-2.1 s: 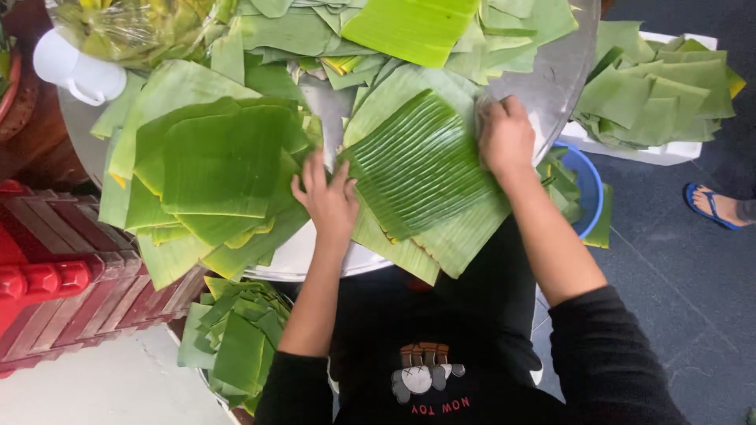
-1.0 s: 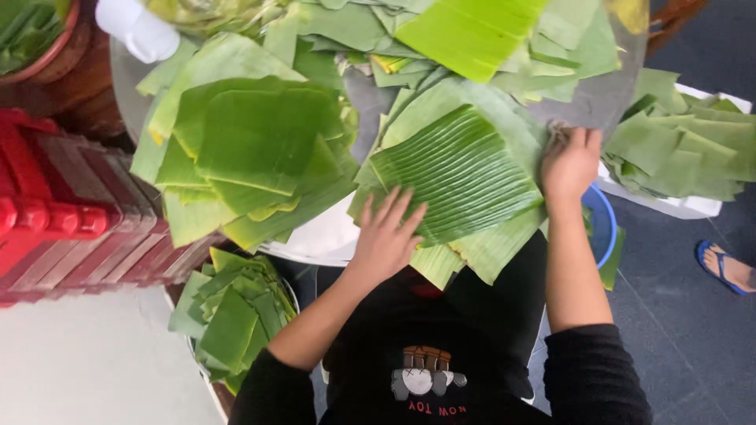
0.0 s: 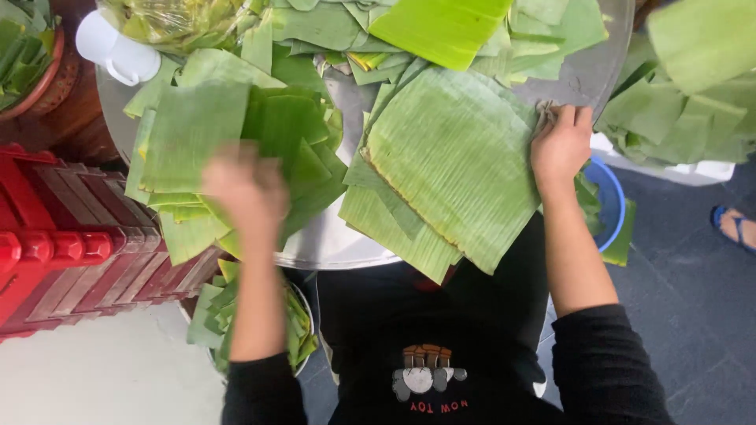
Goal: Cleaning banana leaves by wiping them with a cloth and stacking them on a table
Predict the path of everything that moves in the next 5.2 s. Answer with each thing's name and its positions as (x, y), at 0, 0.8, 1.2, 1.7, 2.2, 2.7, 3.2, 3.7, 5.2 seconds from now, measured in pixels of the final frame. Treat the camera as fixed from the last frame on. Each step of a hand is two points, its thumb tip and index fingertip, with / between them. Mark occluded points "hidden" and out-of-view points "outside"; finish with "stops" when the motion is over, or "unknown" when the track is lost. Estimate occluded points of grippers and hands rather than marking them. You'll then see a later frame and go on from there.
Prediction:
grey wiping cloth: (545, 114) (544, 112) (439, 154) (382, 118) (441, 87) (525, 106) hidden hidden (468, 90)
large brown-edged banana leaf: (455, 163) (458, 163) (428, 179) (422, 180) (422, 180) (438, 183) (478, 104) (508, 104) (426, 170)
left hand: (265, 158)/(242, 141) (378, 154)/(375, 138) (352, 169)/(347, 154) (384, 208)/(361, 177) (378, 202)/(355, 192) (365, 162)/(346, 143) (354, 143)/(356, 141) (312, 193)/(307, 206) (381, 209)/(357, 175)
right hand: (551, 121)/(556, 113) (552, 116)/(560, 116) (452, 149)/(445, 137) (383, 126)/(377, 118) (446, 87)/(440, 82) (497, 238)/(499, 244) (601, 155)/(603, 159) (688, 191)/(686, 203) (475, 120)/(487, 108)

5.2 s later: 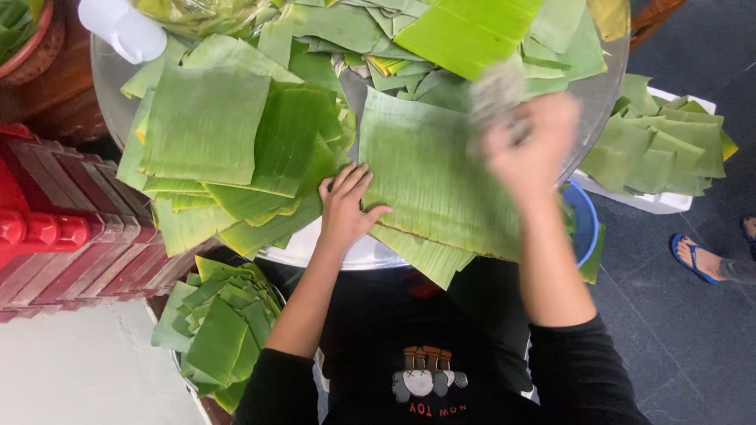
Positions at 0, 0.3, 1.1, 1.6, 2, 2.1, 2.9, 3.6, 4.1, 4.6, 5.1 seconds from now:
grey wiping cloth: (496, 100) (371, 183) (414, 173) (471, 238) (436, 220) (433, 218) (412, 209) (394, 214) (383, 185) (400, 125) (400, 96)
large brown-edged banana leaf: (439, 175) (455, 173) (444, 164) (447, 166) (426, 161) (427, 159) (394, 158) stops
left hand: (394, 210)/(372, 174) (384, 217)/(372, 182) (389, 183)/(372, 154) (400, 200)/(382, 170) (346, 164)/(331, 149) (349, 166)/(336, 164) (375, 195)/(364, 172) (382, 247)/(373, 189) (381, 253)/(370, 191) (377, 262)/(373, 196) (378, 264)/(374, 202)
right hand: (496, 130)/(509, 119) (373, 199)/(366, 185) (429, 194)/(422, 182) (474, 256)/(465, 243) (439, 238)/(429, 229) (437, 236)/(426, 227) (416, 228)/(406, 218) (400, 234)/(390, 223) (396, 191)/(385, 185) (419, 144)/(407, 136) (408, 104)/(401, 98)

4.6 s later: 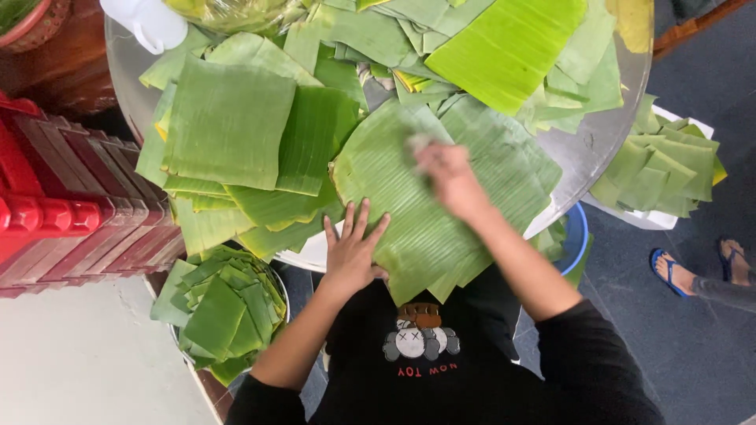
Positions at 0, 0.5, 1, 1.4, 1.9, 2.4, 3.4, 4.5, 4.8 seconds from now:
grey wiping cloth: (419, 146) (420, 115) (386, 90) (500, 139) (569, 169) (398, 138) (412, 244) (430, 162) (461, 159)
large brown-edged banana leaf: (413, 195) (413, 195) (403, 199) (419, 238) (464, 211) (475, 189) stops
left hand: (387, 277)/(388, 214) (388, 278)/(389, 219) (385, 274)/(402, 246) (382, 270)/(400, 248) (383, 144)/(352, 110) (390, 174)/(389, 158) (396, 168)/(393, 128) (396, 203)/(393, 147) (401, 201)/(387, 146)
right hand: (435, 165)/(424, 156) (427, 123)/(420, 116) (398, 104)/(398, 102) (507, 127)/(508, 109) (578, 166)/(585, 147) (407, 157)/(403, 139) (427, 260)/(400, 254) (438, 166)/(435, 164) (463, 170)/(459, 167)

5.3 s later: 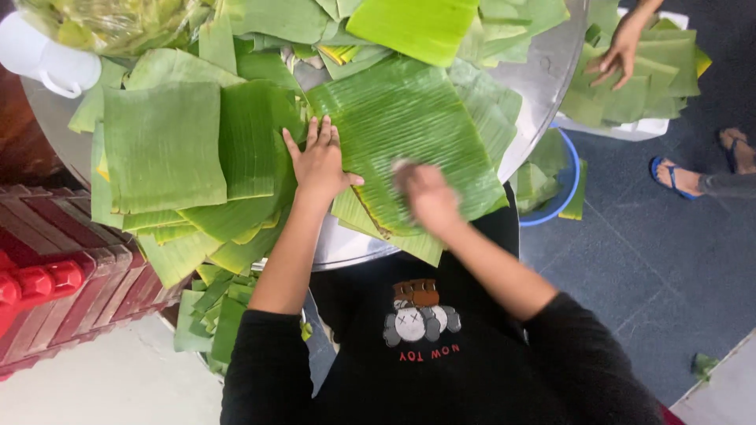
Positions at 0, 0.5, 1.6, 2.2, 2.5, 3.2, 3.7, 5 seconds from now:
grey wiping cloth: (403, 177) (473, 164) (503, 201) (485, 190) (499, 199) (452, 251) (479, 157) (451, 140)
large brown-edged banana leaf: (404, 146) (405, 143) (206, 120) (174, 156) stops
small banana leaf piece: hidden hidden (430, 128) (458, 129) (471, 148) (417, 178) (390, 156) (384, 155)
left hand: (361, 183)/(333, 132) (404, 220)/(396, 174) (97, 159)/(79, 146) (392, 181)/(407, 150) (435, 156)/(437, 152) (352, 202)/(370, 212) (348, 188)/(353, 169) (363, 191)/(341, 143)
right hand: (400, 182)/(400, 180) (483, 159)/(479, 154) (519, 182)/(520, 174) (494, 165)/(493, 159) (514, 173)/(513, 166) (427, 203)/(410, 212) (514, 106)/(490, 105) (398, 140)/(399, 135)

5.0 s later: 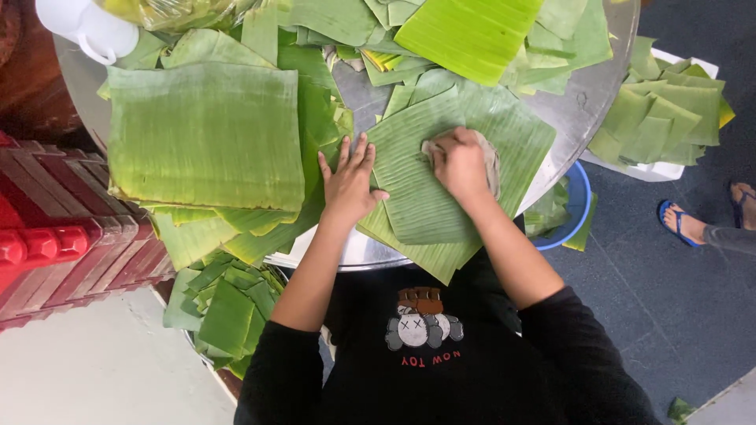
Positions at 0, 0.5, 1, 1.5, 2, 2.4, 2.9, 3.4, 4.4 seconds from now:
grey wiping cloth: (482, 159) (471, 159) (468, 151) (471, 151) (473, 149) (481, 161) (479, 159) (474, 156) (475, 152)
left hand: (387, 197)/(372, 146) (382, 185)/(402, 150) (382, 178)/(402, 150) (383, 175)/(403, 151) (390, 182)/(406, 153) (421, 185)/(427, 137) stops
right hand: (428, 151)/(430, 146) (416, 161)/(414, 160) (417, 161)/(419, 164) (421, 163)/(418, 163) (427, 160)/(425, 158) (429, 166)/(424, 165) (428, 161)/(425, 157) (421, 162)/(422, 163) (433, 165)/(426, 164)

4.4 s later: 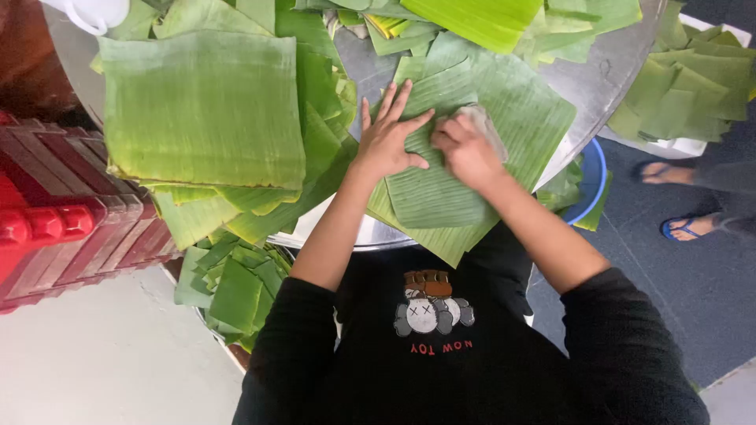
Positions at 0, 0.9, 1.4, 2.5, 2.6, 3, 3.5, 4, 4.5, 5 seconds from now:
grey wiping cloth: (484, 129) (486, 129) (481, 127) (491, 146) (483, 124) (477, 182) (498, 170) (480, 142) (482, 166) (492, 139)
small banana leaf piece: (432, 149) (432, 149) (432, 149) (446, 155) (450, 158) (447, 143) stops
left hand: (426, 169)/(432, 115) (427, 171)/(432, 119) (425, 173)/(433, 120) (438, 173)/(441, 129) (443, 174)/(437, 129) (436, 179)/(442, 141) (435, 181)/(449, 135) (436, 184)/(448, 135) (433, 183)/(443, 132) (437, 185)/(444, 130)
right hand: (439, 143)/(432, 142) (440, 139)/(432, 137) (451, 152)/(446, 152) (433, 156)/(442, 151) (464, 141)/(466, 140) (514, 173)/(503, 189) (434, 177)/(438, 158) (435, 192)/(442, 156) (428, 202)/(430, 165) (442, 175)/(449, 136)

